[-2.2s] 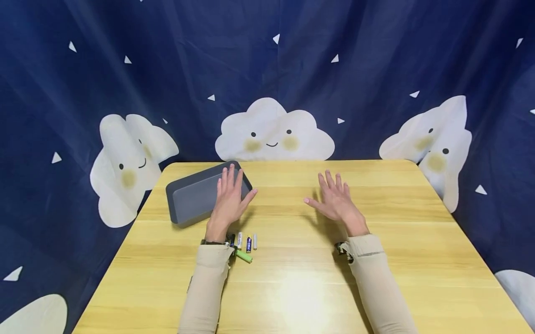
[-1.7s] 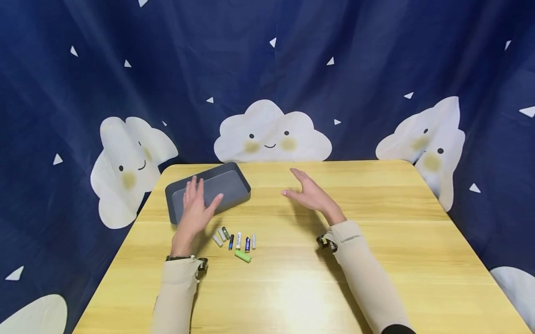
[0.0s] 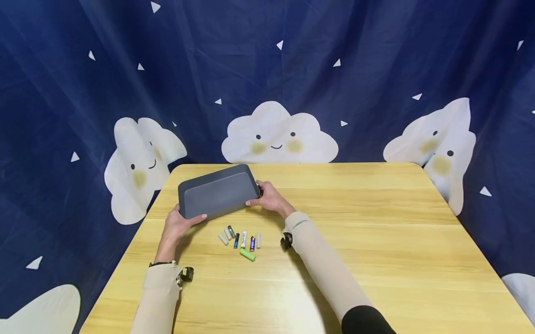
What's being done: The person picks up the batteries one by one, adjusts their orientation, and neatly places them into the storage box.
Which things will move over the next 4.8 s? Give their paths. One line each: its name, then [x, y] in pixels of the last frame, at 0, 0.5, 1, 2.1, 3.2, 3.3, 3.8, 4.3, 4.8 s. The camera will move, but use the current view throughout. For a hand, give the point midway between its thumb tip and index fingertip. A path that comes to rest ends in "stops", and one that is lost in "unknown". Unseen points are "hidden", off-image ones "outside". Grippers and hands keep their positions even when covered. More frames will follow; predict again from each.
dark gray storage tray: [219, 193] [230, 190] [246, 188] [285, 190] [296, 195] stops
left hand: [193, 210] [205, 206] [218, 201] [257, 200] [266, 203] stops
right hand: [246, 194] [257, 193] [271, 193] [312, 200] [324, 205] [325, 204] stops

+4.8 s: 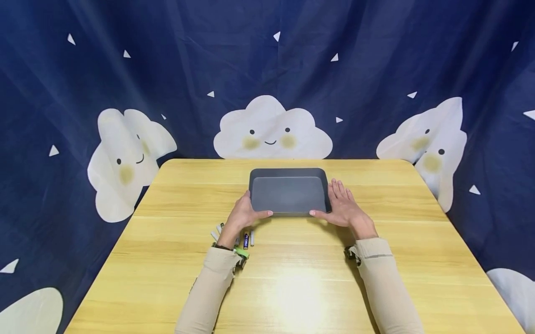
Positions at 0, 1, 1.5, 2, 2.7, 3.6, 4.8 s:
pale gray battery: [215, 236] [215, 236] [215, 236] [215, 237] [214, 235] [229, 207] [250, 189]
left hand: [260, 200] [226, 212] [208, 244] [211, 246] [211, 242] [228, 210] [249, 190]

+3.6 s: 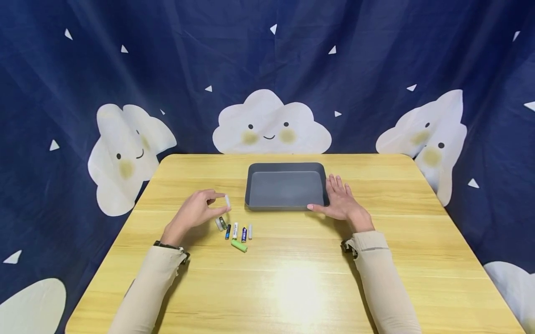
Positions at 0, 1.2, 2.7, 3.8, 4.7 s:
pale gray battery: [227, 201] [248, 183] [253, 188] stops
left hand: [226, 204] [247, 184] [249, 192] stops

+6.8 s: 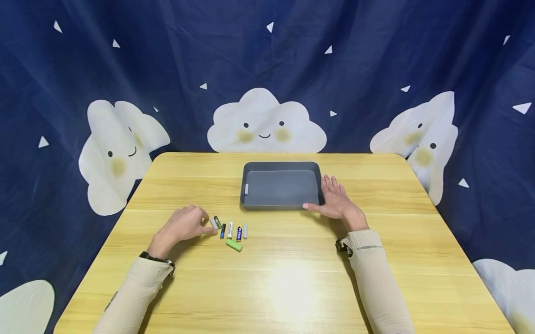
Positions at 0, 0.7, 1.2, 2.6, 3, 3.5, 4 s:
white battery: [213, 224] [212, 222] [207, 210] [237, 178] [244, 181] [250, 185] [249, 188]
left hand: [209, 232] [208, 231] [206, 212] [235, 179] [243, 182] [249, 187] [248, 189]

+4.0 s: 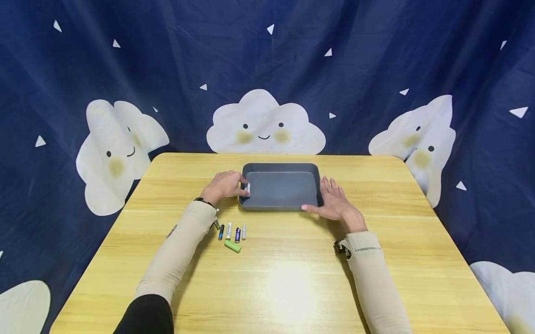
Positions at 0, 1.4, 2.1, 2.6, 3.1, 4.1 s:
left hand: [247, 190] [247, 186] [223, 186] [210, 209] [206, 230] [212, 226]

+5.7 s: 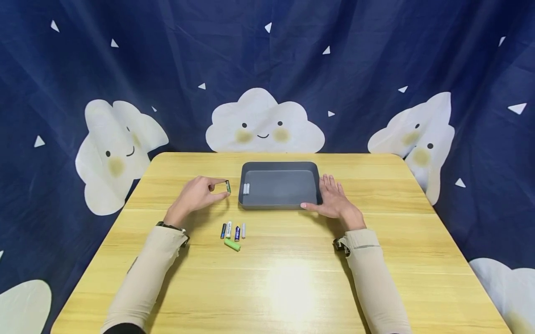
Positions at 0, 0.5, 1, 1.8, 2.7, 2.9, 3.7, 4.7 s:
green and black battery: [228, 186] [235, 183] [239, 182] [248, 184] [250, 188] stops
left hand: [226, 188] [233, 184] [238, 183] [247, 186] stops

